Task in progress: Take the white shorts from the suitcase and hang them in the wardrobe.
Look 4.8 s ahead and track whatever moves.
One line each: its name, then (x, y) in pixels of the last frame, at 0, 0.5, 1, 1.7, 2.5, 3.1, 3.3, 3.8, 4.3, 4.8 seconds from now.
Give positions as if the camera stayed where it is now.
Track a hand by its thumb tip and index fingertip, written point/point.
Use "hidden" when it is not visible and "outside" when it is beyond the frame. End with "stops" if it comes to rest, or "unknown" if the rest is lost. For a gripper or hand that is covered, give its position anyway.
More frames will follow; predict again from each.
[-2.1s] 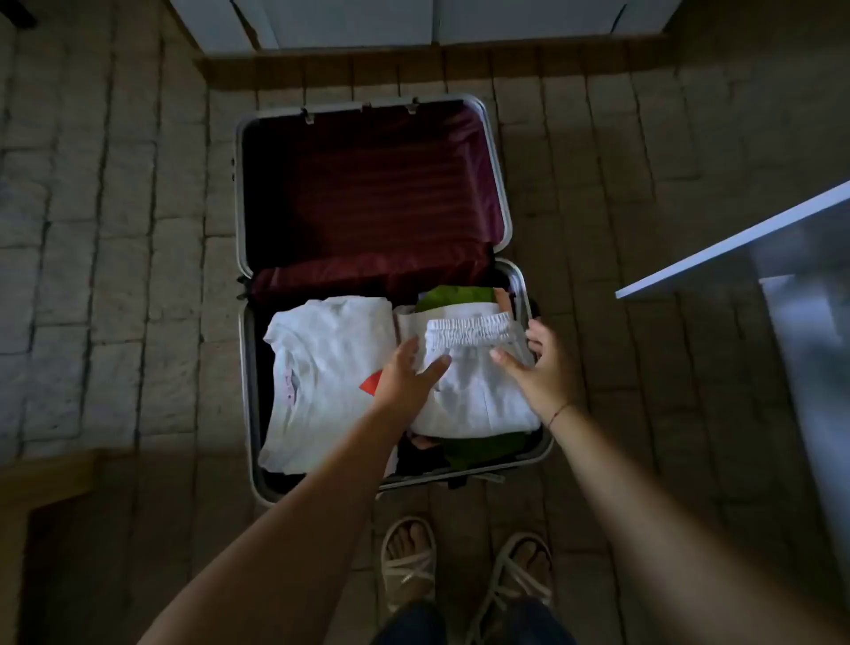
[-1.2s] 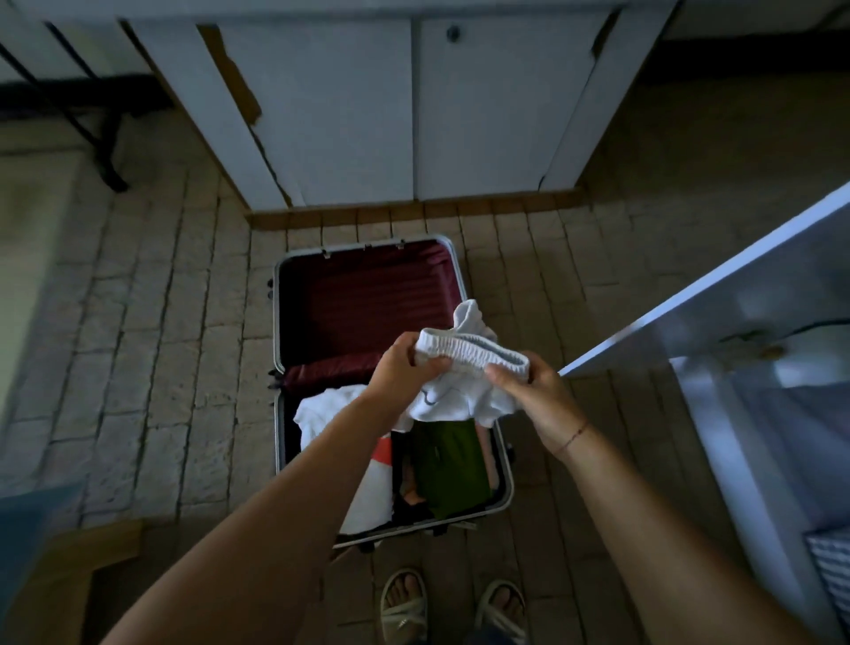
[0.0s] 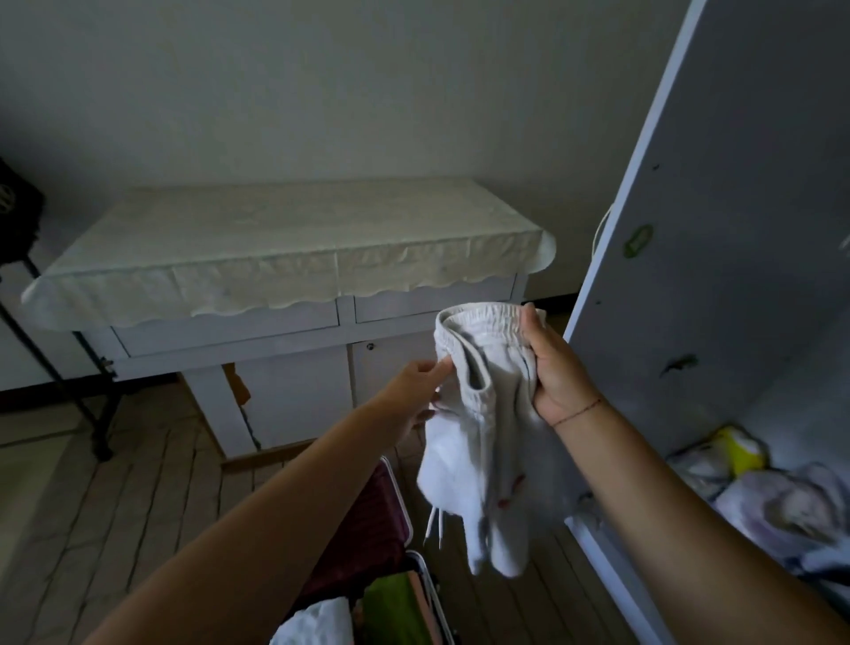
white drawstring shorts: (483, 426) (545, 409) (752, 418) outside outside outside outside outside outside outside
left hand: (453, 356)/(461, 374) (525, 347)/(530, 352) (702, 304)/(701, 318) outside outside outside outside outside outside outside
right hand: (522, 304)/(484, 317) (600, 295)/(561, 311) outside outside outside outside outside outside outside outside

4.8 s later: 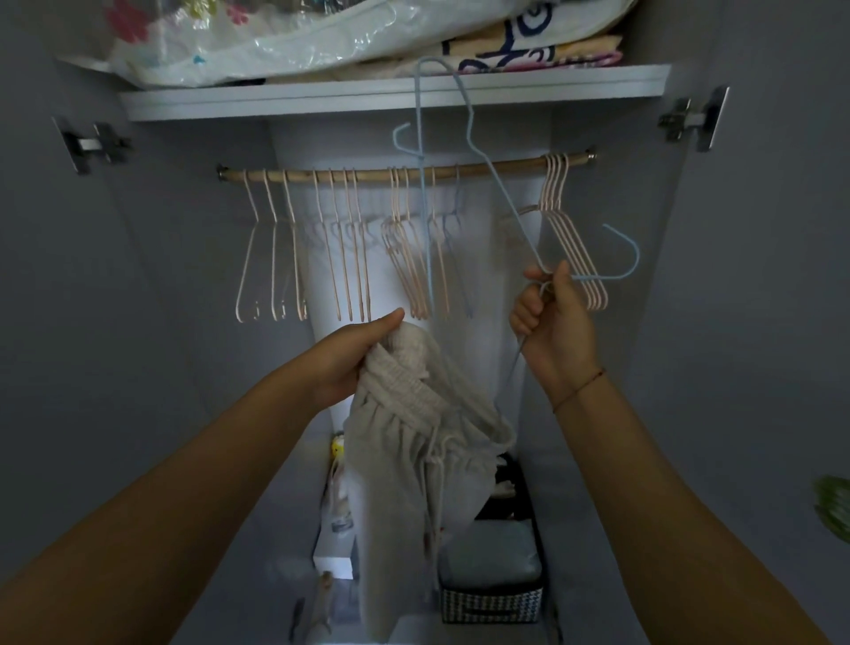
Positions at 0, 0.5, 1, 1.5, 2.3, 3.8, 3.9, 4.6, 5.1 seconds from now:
white drawstring shorts: (414, 459) (406, 457) (406, 448) (417, 457) (444, 452) (443, 425) (453, 425) (594, 445) (528, 322)
light blue wire hanger: (485, 279) (488, 252) (447, 325) (446, 354) (452, 355) (453, 319) (463, 319) (569, 301) (505, 207)
left hand: (404, 313)/(423, 342) (395, 313)/(417, 344) (375, 308)/(401, 335) (325, 320)/(351, 329) (354, 323)/(354, 349) (335, 321)/(329, 349) (352, 320)/(345, 344) (467, 291)/(476, 297) (503, 216)/(511, 223)
right hand: (556, 265)/(523, 274) (568, 234)/(529, 244) (508, 302)/(478, 316) (493, 327)/(485, 354) (449, 326)/(464, 353) (521, 341)/(523, 352) (526, 348)/(533, 361) (633, 341)/(650, 376) (540, 251)/(528, 249)

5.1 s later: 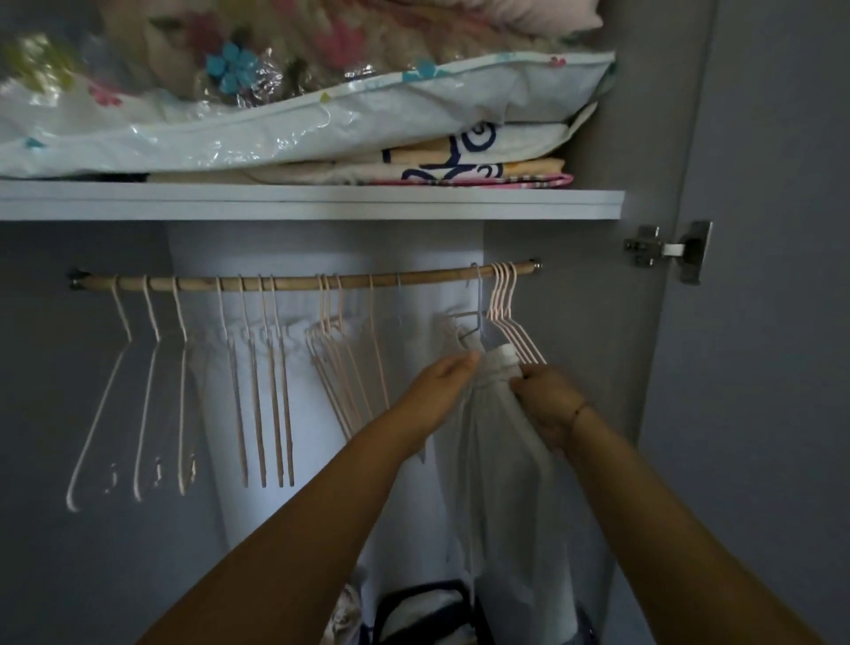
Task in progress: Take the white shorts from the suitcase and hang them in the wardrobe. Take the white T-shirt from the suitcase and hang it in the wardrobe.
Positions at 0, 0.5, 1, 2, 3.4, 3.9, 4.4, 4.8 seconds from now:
white drawstring shorts: (511, 479) (473, 432) (482, 458) (459, 468) stops
light blue wire hanger: (478, 343) (460, 313) (459, 337) hidden hidden hidden hidden hidden
left hand: (473, 351)/(479, 353) (466, 316)/(480, 331) (466, 342)/(480, 353) outside unknown
right hand: (514, 385)/(498, 380) (473, 354)/(458, 352) (474, 363)/(461, 366) outside unknown

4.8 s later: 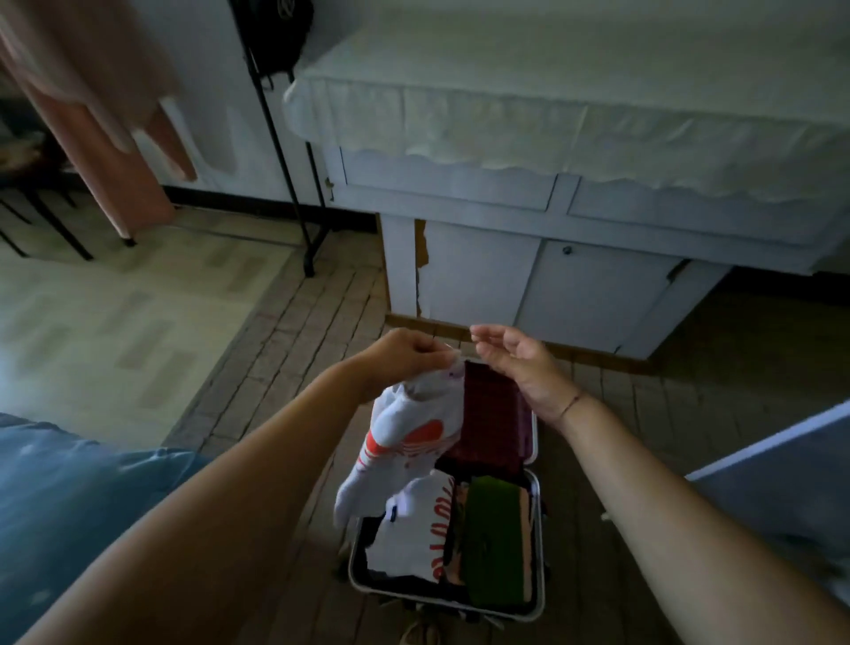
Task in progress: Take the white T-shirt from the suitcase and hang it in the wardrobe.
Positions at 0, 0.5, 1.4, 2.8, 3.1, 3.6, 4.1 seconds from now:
white T-shirt with red logo: (409, 432) (668, 406) outside hidden hidden hidden hidden
left hand: (456, 359)/(455, 360) (774, 170)/(765, 192) unknown
right hand: (476, 347)/(470, 331) (809, 186)/(756, 239) unknown

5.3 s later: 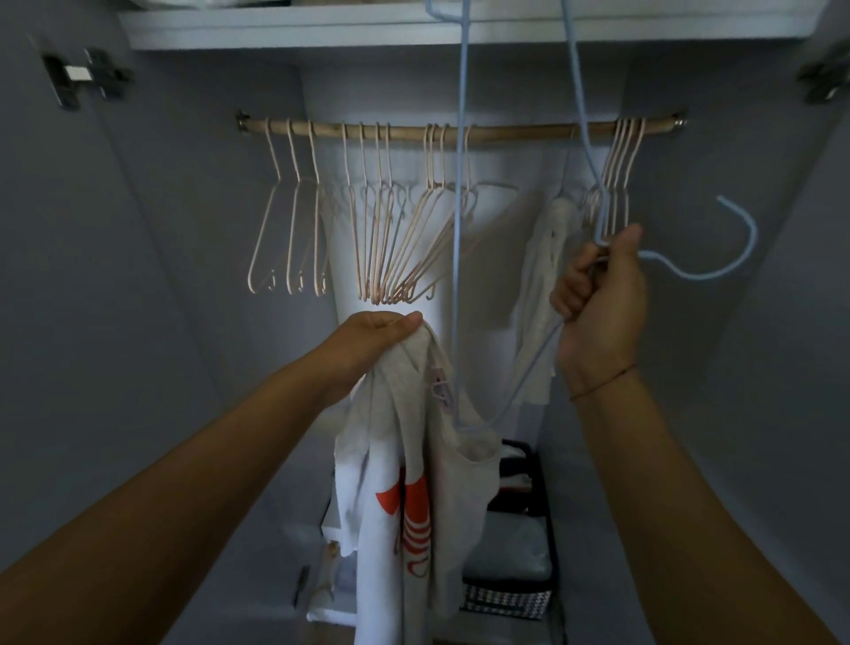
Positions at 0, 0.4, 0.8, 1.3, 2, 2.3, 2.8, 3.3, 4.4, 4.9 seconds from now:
white T-shirt with red logo: (414, 485) (400, 475) (388, 473) (362, 479) (375, 468) (370, 464) (373, 451) (391, 465) (419, 461) (410, 469)
light blue wire hanger: (525, 239) (455, 319) (453, 274) (448, 275) (451, 301) (471, 289) (413, 339) (441, 348) (467, 340) (431, 333)
left hand: (420, 312)/(428, 330) (375, 304)/(387, 320) (380, 303)/(396, 320) (376, 312)/(383, 330) (371, 296)/(382, 309) (377, 303)/(388, 319) (336, 273)/(362, 282) (295, 303)/(315, 314) (331, 294)/(334, 310) (377, 322)/(376, 357)
right hand: (627, 228)/(584, 259) (537, 291)/(505, 334) (532, 262)/(519, 281) (524, 266)/(510, 281) (512, 308)/(506, 327) (527, 301)/(524, 314) (477, 345)/(477, 368) (504, 327)/(506, 360) (480, 318)/(496, 355) (430, 300)/(449, 332)

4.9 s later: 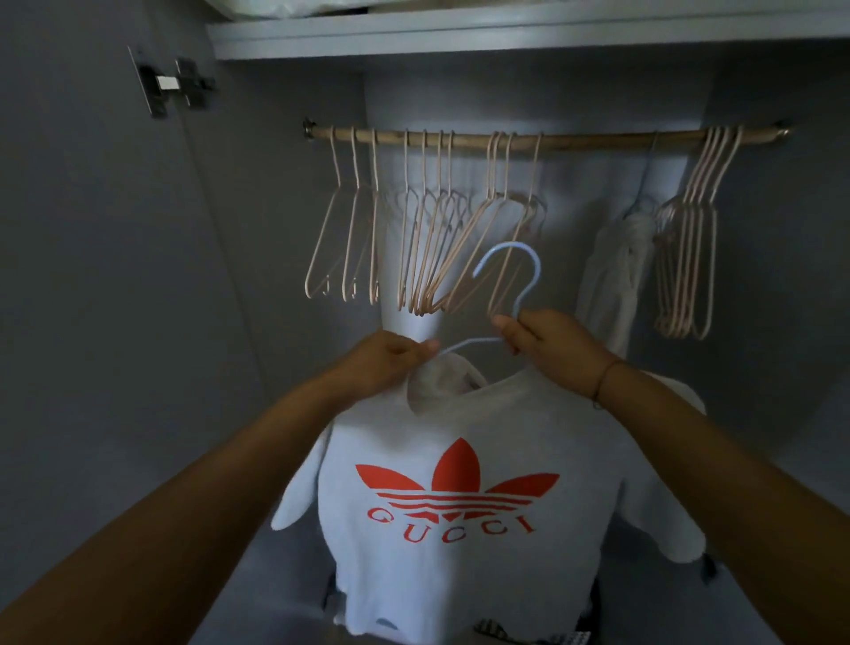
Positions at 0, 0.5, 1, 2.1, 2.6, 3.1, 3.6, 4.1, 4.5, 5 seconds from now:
white T-shirt with red logo: (465, 499) (493, 496) (469, 486) (647, 497) (597, 431) (569, 347) (566, 329) (563, 370) (513, 443) (513, 443)
light blue wire hanger: (502, 356) (526, 351) (488, 325) (637, 337) (609, 260) (610, 188) (594, 189) (590, 216) (575, 237) hidden
left hand: (436, 337)/(433, 373) (396, 348)/(401, 336) (395, 329)/(402, 331) (650, 325)/(649, 354) (626, 256)/(637, 267) (618, 205)/(628, 201) (603, 193)/(617, 192) (576, 231)/(587, 231) (464, 335)/(475, 325) outside
right hand: (495, 317)/(514, 353) (529, 308)/(544, 345) (545, 319)/(545, 332) (684, 372)/(662, 380) (650, 346)/(635, 370) (624, 256)/(617, 274) (606, 237)/(592, 253) (604, 258)/(596, 270) (482, 319)/(481, 315) outside/(154, 626)

